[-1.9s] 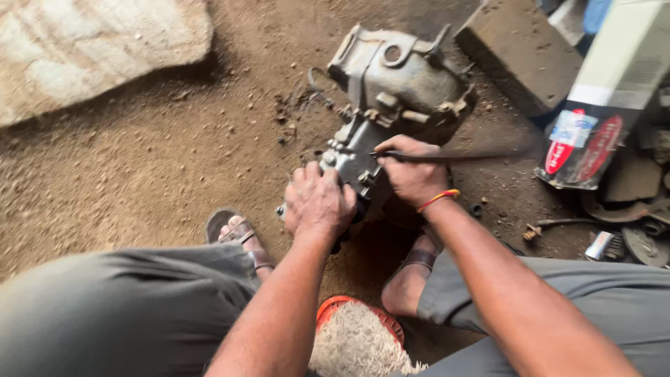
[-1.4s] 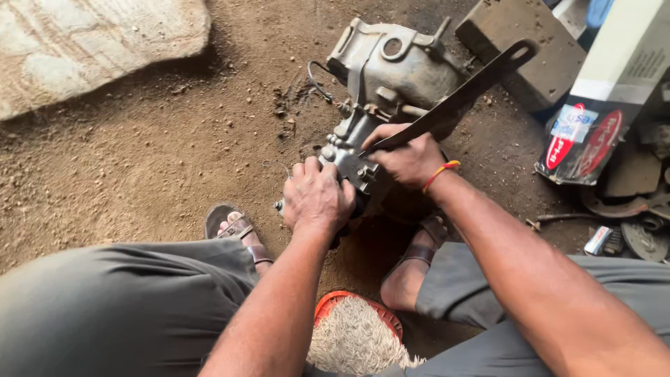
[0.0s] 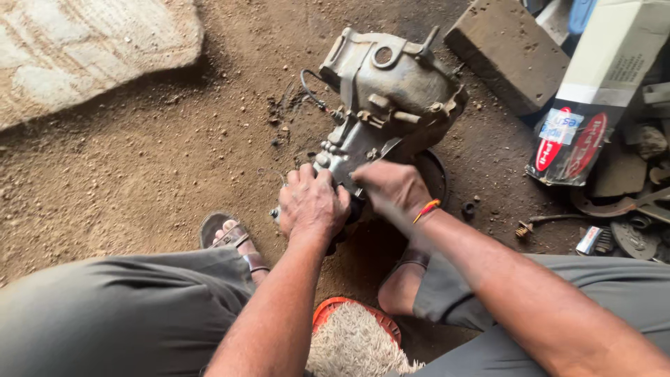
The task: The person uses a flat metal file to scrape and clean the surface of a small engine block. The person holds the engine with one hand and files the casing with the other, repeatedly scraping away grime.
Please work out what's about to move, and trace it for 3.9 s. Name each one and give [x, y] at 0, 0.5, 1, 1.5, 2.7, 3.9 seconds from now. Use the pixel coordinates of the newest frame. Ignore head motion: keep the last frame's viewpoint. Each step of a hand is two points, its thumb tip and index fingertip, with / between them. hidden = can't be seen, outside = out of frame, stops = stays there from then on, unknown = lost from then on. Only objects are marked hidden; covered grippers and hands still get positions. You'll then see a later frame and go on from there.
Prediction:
long flat metal saw blade: [410, 230] [425, 141] [469, 128] [420, 172] [471, 125] [443, 158]
right hand: [363, 187]/[358, 176] [366, 173]/[358, 165] [376, 165]/[374, 157] [365, 168]/[364, 161] [381, 161]/[395, 149] [360, 168]/[375, 168]

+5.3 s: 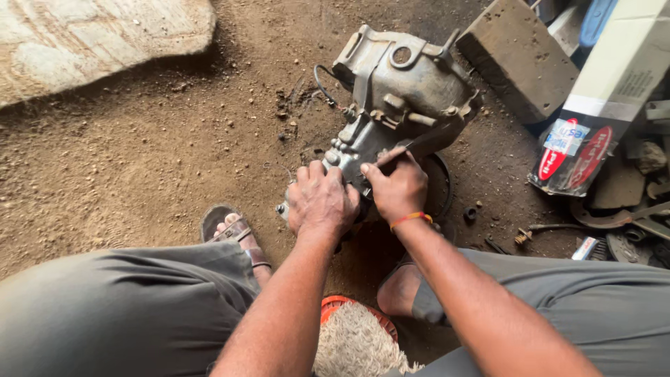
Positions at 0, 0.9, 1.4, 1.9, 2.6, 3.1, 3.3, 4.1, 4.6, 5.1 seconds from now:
long flat metal saw blade: [424, 139] [470, 137] [443, 177] [464, 129] [525, 107] [584, 87] [517, 83] [579, 74] [487, 145] [491, 130]
left hand: [352, 187]/[337, 180] [349, 187]/[335, 179] [350, 185]/[335, 178] [349, 186]/[334, 177] [349, 185]/[332, 172] [345, 187]/[330, 172] [345, 189]/[330, 176] stops
right hand: [364, 165]/[381, 162] [384, 154]/[388, 160] [366, 171]/[380, 170] [373, 156]/[383, 158] [384, 139]/[400, 137] [532, 166]/[543, 152] [522, 170]/[525, 165] [538, 133]/[518, 133] [422, 156]/[422, 147] [410, 149]/[409, 143]

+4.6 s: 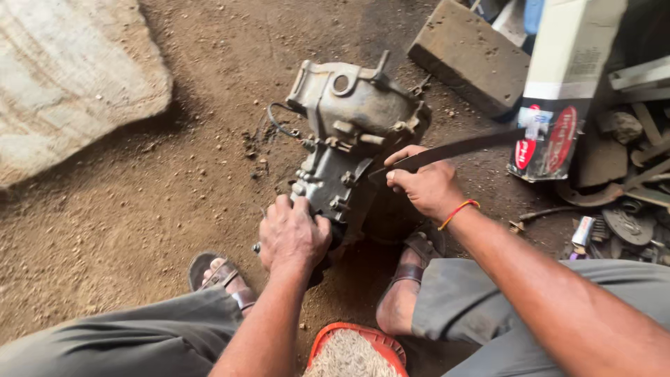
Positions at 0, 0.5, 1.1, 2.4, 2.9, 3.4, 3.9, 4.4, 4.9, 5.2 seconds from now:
long flat metal saw blade: [450, 151] [456, 134] [413, 185] [425, 139] [600, 108] [618, 111] [625, 128] [661, 106] [649, 139] [655, 150]
dark cleaning rag: [333, 235] [332, 236] [329, 235] [328, 235] [326, 235] [308, 151] [295, 171] [297, 193] [289, 206] [285, 213]
left hand: [320, 217]/[303, 208] [316, 217]/[301, 208] [315, 218]/[300, 207] [314, 219]/[298, 207] [314, 209]/[302, 202] [344, 177]/[342, 143] [309, 193]/[324, 162] [311, 178]/[317, 175] [323, 178]/[309, 180] [331, 195]/[325, 191]
right hand: [390, 173]/[389, 165] [381, 167]/[380, 161] [357, 189]/[355, 181] [360, 182]/[355, 176] [487, 152]/[481, 138] [492, 124]/[494, 106] [492, 123]/[496, 107] [510, 122]/[519, 106] [510, 124]/[520, 105] [515, 121]/[525, 106]

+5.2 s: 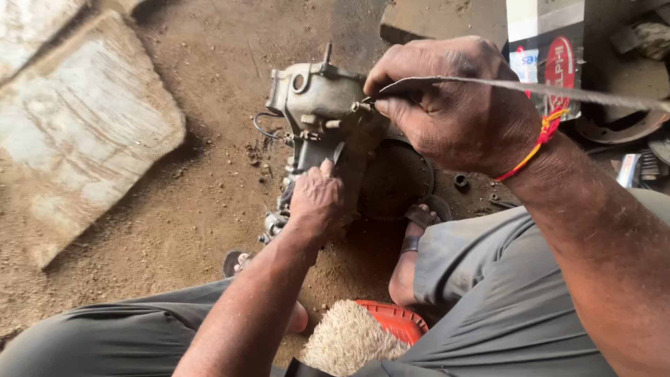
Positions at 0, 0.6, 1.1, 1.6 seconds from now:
long flat metal saw blade: [523, 87] [533, 114] [514, 119] [539, 156]
dark cleaning rag: [286, 216] [284, 230] [309, 185] [289, 178]
left hand: [331, 193]/[328, 190] [265, 192]/[259, 169] [300, 166]/[293, 157] [332, 215]/[332, 174]
right hand: [374, 100]/[371, 85] [369, 109]/[370, 97] [366, 114]/[367, 100] [386, 114]/[382, 93]

